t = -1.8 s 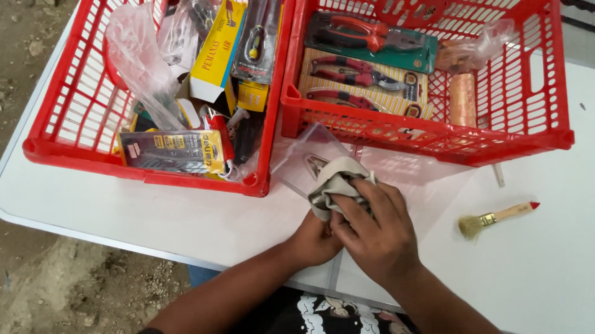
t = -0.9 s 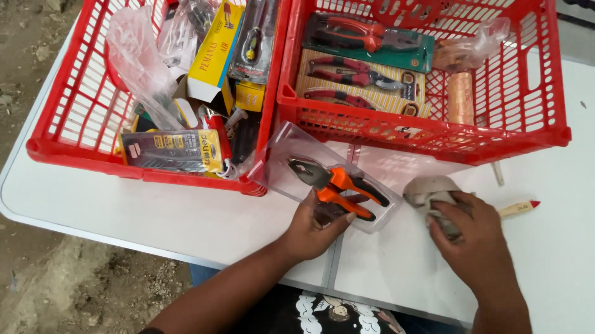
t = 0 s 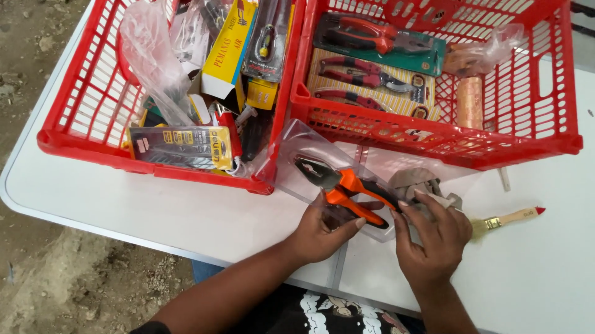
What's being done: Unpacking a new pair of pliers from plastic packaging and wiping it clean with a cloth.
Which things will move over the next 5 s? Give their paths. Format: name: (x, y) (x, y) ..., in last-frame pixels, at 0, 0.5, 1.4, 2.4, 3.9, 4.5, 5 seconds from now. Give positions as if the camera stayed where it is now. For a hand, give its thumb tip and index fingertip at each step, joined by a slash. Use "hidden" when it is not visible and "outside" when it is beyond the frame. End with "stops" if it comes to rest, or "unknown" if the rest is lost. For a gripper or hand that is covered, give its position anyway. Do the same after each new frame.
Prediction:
orange-handled pliers in clear blister: (344, 187) (345, 189) (355, 198) (354, 202) (363, 207) (383, 214) (374, 209)
left hand: (364, 221)/(363, 188) (363, 221)/(361, 188) (377, 230)/(384, 220) (372, 226)/(378, 217) (369, 226)/(371, 222) (354, 280)/(349, 259) (121, 96)/(125, 99)
right hand: (396, 209)/(405, 205) (388, 218)/(398, 205) (417, 205)/(419, 200) (380, 224)/(413, 210) (384, 232)/(388, 197) (391, 248)/(398, 211) (389, 247)/(394, 211)

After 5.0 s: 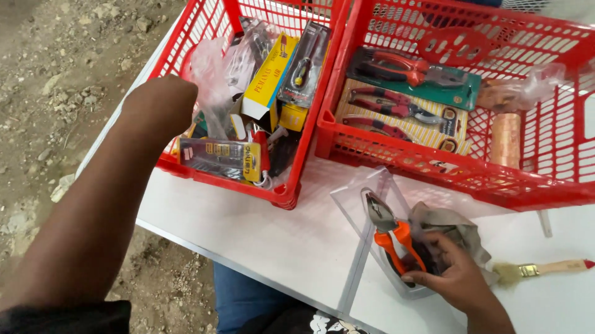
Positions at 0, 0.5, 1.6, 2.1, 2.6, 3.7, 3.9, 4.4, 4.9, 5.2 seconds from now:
orange-handled pliers in clear blister: (392, 237) (392, 237) (382, 237) (379, 238) (376, 234) (388, 279) (388, 279) (388, 279) (362, 257) (363, 249)
MDN pliers backing card: hidden (207, 127) hidden (190, 101) hidden (350, 219) (383, 232) (434, 200) (393, 220) (406, 224)
crumpled translucent plastic bag: (212, 79) (255, 46) (220, 88) (216, 72) (213, 90) stops
left hand: (176, 112)/(179, 115) (230, 76)/(233, 78) (210, 141)/(225, 133) (167, 102)/(177, 92) outside (351, 168)/(342, 141) (382, 183)/(373, 157) (329, 251)/(334, 245) (357, 272)/(352, 248) (357, 262)/(353, 226)
right hand: (404, 277)/(414, 242) (403, 277)/(413, 242) (398, 279)/(408, 245) (398, 278)/(407, 244) (396, 278)/(406, 244) (477, 291)/(492, 258) (389, 287)/(397, 238) (416, 246)/(417, 218) (397, 248)/(393, 231) (402, 254)/(398, 233)

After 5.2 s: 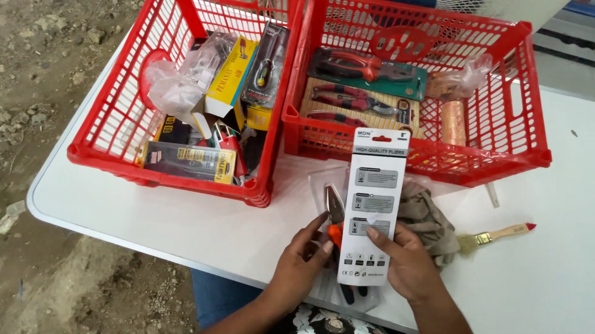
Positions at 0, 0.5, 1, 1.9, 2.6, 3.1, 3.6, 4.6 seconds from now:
orange-handled pliers in clear blister: (335, 234) (334, 228) (346, 225) (354, 241) (355, 243) (353, 241) (352, 241) (356, 255)
MDN pliers backing card: (373, 206) (395, 208) (530, 162) (508, 101) (497, 112) (477, 117) (453, 124) (486, 163)
left hand: (330, 246)/(324, 213) (304, 232)/(318, 194) (321, 213)/(351, 189) (323, 224)/(362, 211) (328, 231)/(369, 224) (326, 229)/(367, 217) (325, 228)/(365, 213) (332, 239)/(376, 236)
right hand: (371, 234)/(367, 215) (383, 243)/(381, 217) (537, 173)/(540, 143) (483, 140)/(500, 104) (476, 150)/(490, 115) (460, 153)/(473, 122) (440, 163)/(453, 119) (551, 137)/(570, 102)

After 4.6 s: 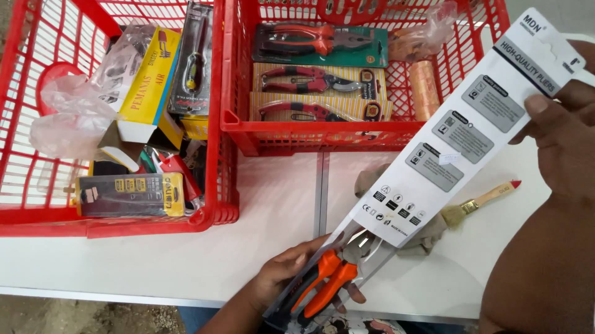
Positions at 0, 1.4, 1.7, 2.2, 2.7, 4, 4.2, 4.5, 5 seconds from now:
orange-handled pliers in clear blister: (337, 267) (330, 261) (324, 264) (345, 237) (353, 223) (310, 246) (307, 247) (302, 248) (288, 243)
MDN pliers backing card: (465, 135) (419, 151) (393, 166) (434, 137) (449, 129) (381, 153) (375, 155) (369, 156) (383, 171)
left hand: (306, 258)/(356, 236) (314, 255)/(340, 230) (308, 248)/(339, 233) (332, 221)/(364, 207) (339, 206)/(365, 185) (323, 196)/(338, 180) (325, 196)/(338, 177) (321, 186)/(335, 176) (322, 186)/(339, 184)
right hand: (535, 97)/(552, 49) (470, 108)/(496, 79) (445, 128)/(467, 93) (496, 98)/(518, 61) (514, 88)/(548, 36) (427, 124)/(465, 74) (420, 126)/(458, 79) (431, 121)/(450, 82) (470, 120)/(465, 114)

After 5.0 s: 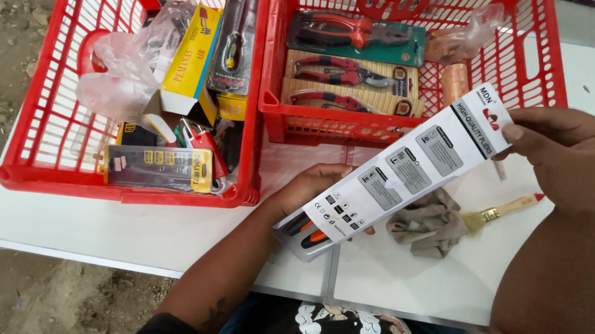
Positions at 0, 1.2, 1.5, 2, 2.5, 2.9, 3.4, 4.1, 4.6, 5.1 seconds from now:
orange-handled pliers in clear blister: (309, 230) (297, 244) (297, 248) hidden hidden hidden hidden hidden hidden hidden
MDN pliers backing card: (409, 169) (382, 189) (381, 194) (371, 203) (374, 200) (372, 200) (364, 201) (372, 219) (438, 168) (424, 147)
left hand: (349, 178)/(365, 177) (353, 178)/(372, 180) (353, 183)/(373, 182) (356, 186)/(376, 189) (356, 182)/(378, 184) (356, 182)/(374, 185) (354, 179)/(373, 182) (356, 199)/(383, 199) (296, 141)/(364, 150) (342, 219)/(324, 132)
right hand: (507, 125)/(502, 118) (463, 150)/(465, 128) (459, 159)/(465, 151) (445, 177)/(451, 172) (439, 180)/(443, 162) (450, 168)/(453, 157) (436, 172)/(445, 167) (450, 205)/(455, 192) (542, 156)/(546, 129) (541, 135)/(563, 133)

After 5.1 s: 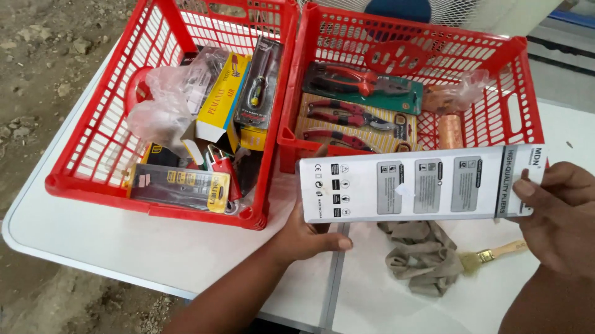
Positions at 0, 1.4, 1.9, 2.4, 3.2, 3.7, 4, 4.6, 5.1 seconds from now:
MDN pliers backing card: (423, 186) (438, 198) (440, 214) (430, 221) (416, 207) (413, 219) (415, 215) (418, 213) (425, 207)
left hand: (349, 244)/(335, 166) (337, 193)/(340, 161) (342, 192)/(337, 169) (338, 196)/(340, 173) (344, 197)/(331, 167) (352, 202)/(332, 170) (351, 200)/(329, 167) (350, 199)/(335, 170) (327, 178)/(330, 163)

